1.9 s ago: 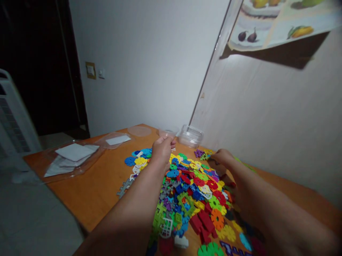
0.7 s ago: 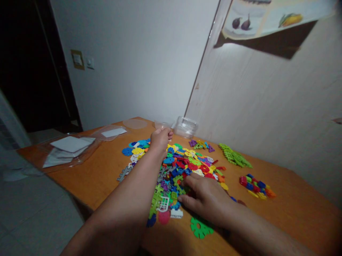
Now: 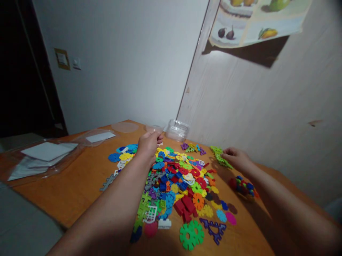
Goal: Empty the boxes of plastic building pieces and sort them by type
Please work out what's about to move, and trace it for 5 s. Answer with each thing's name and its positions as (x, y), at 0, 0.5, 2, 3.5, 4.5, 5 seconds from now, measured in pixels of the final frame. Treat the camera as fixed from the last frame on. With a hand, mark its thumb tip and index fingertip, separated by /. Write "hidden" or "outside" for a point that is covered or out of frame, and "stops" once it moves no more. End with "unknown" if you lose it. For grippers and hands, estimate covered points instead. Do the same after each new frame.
lime green grid piece: (221, 156) (224, 159) (231, 161) stops
red block: (188, 204) (188, 204) (190, 205) (268, 198) (267, 215) (270, 215)
left hand: (161, 133)/(161, 135) (162, 134)/(161, 136) (177, 143)/(175, 147) (198, 166)/(194, 166) (197, 173)/(194, 175) (201, 174)/(196, 177)
right hand: (221, 155)/(223, 158) (229, 159)/(228, 159) (199, 214)/(190, 207) (262, 195)/(270, 200) (247, 195)/(254, 199) (248, 193)/(252, 193)

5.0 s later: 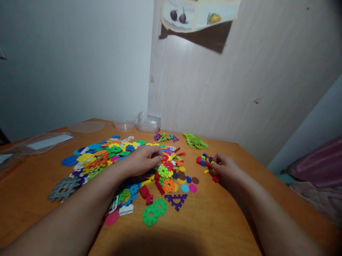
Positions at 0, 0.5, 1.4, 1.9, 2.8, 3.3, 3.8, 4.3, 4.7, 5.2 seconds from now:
small red and yellow block: hidden hidden (180, 167) (177, 169) (176, 172) (175, 168) (167, 151) (167, 153) (168, 155) hidden
red block: (144, 192) (144, 192) (144, 192) (144, 192) (144, 192) (144, 192) (144, 192) (157, 180) (176, 164) (181, 164)
left hand: (163, 159)/(160, 163) (164, 161)/(160, 165) (180, 173)/(182, 168) (177, 176)/(174, 172) (172, 176)/(175, 175) (177, 172)/(175, 169) (168, 155)/(164, 154) (169, 156)/(165, 155) (169, 159)/(168, 157) (169, 159)/(168, 159)
right hand: (210, 166)/(213, 166) (208, 169)/(209, 168) (183, 167)/(183, 166) (180, 171)/(181, 167) (180, 176)/(176, 174) (178, 172)/(176, 163) (150, 205)/(152, 197) (157, 185)/(161, 186) (174, 166)/(177, 167) (179, 163)/(182, 165)

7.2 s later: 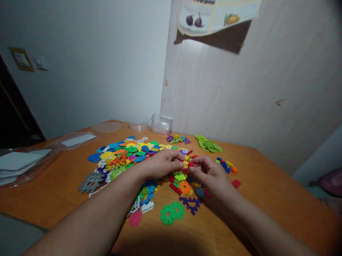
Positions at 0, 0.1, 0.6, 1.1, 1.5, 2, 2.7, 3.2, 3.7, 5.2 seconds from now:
small red and yellow block: (188, 164) (188, 165) (189, 166) (221, 160) (214, 171) (214, 171) hidden hidden hidden hidden
small red block: hidden hidden hidden hidden hidden hidden (175, 176) (179, 157) (182, 156) (215, 156)
left hand: (188, 166)/(186, 166) (188, 166)/(187, 165) (188, 168)/(188, 167) (175, 146)/(174, 143) (175, 160)/(176, 159) (168, 179)/(170, 177) (174, 179)/(174, 177) (182, 160)/(180, 157) (182, 157)/(184, 155) (183, 156)/(183, 148)
right hand: (190, 167)/(191, 164) (190, 167)/(191, 164) (188, 169)/(191, 167) (224, 161)/(226, 161) (226, 171)/(234, 172) (222, 169)/(222, 169) (216, 170)/(219, 171) (215, 174)/(218, 174) (213, 160)/(218, 163) (215, 159)/(214, 158)

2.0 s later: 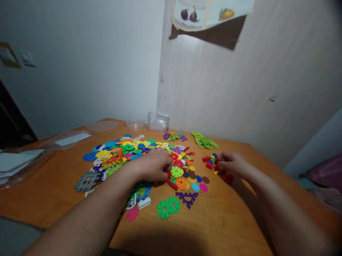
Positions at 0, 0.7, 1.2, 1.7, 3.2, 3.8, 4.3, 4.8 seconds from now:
small red block: hidden (171, 172) (175, 154) (178, 153) (209, 152) (228, 168) (227, 169) (225, 170)
left hand: (165, 176)/(166, 173) (171, 176)/(171, 174) (178, 157)/(176, 154) (178, 154)/(180, 152) (179, 153)/(178, 145) (168, 140)/(166, 139) (165, 140)/(164, 141) (165, 142)/(164, 143)
right hand: (217, 164)/(218, 164) (211, 166)/(214, 167) (210, 170)/(214, 170) (209, 156)/(213, 159) (210, 155)/(209, 154) (227, 169)/(231, 169) (218, 175)/(220, 175) (197, 169)/(196, 171)

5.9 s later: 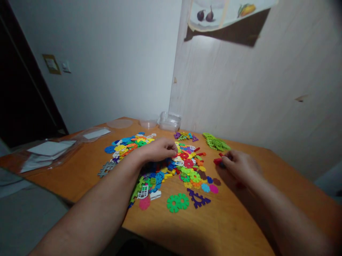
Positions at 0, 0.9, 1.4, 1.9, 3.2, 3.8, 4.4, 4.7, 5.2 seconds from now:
blue block: hidden (178, 158) (190, 163) (221, 154) (222, 163) (226, 158) (229, 163) stops
left hand: (176, 156)/(176, 158) (179, 163)/(178, 161) (192, 164)/(184, 169) (186, 145)/(183, 148) (181, 140)/(178, 144) (178, 137)/(176, 140) (176, 136)/(174, 140) (170, 131)/(169, 136) (156, 123)/(159, 129)
right hand: (222, 158)/(224, 162) (195, 166)/(193, 163) (190, 169)/(186, 161) (221, 156)/(219, 154) (226, 164)/(218, 162) (229, 158)/(227, 155) (232, 160)/(235, 161) (229, 155)/(228, 155) (189, 167)/(185, 162)

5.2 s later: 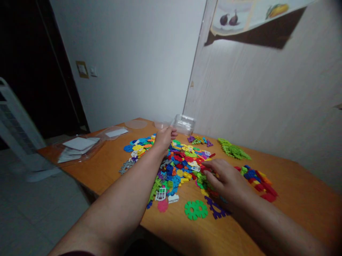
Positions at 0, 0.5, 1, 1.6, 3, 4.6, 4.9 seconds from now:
blue block: hidden hidden hidden (252, 176) (247, 187) stops
lime green grid piece: hidden hidden hidden hidden (159, 181) hidden (241, 151)
left hand: (173, 126)/(176, 131) (169, 126)/(172, 129) (172, 126)/(174, 130) (174, 127)/(175, 131) (158, 119)/(163, 123) (165, 120)/(172, 130) (162, 120)/(171, 129)
right hand: (207, 172)/(202, 167) (185, 168)/(181, 165) (229, 157)/(229, 157) (247, 169)/(246, 168) (162, 189)/(162, 188) unknown

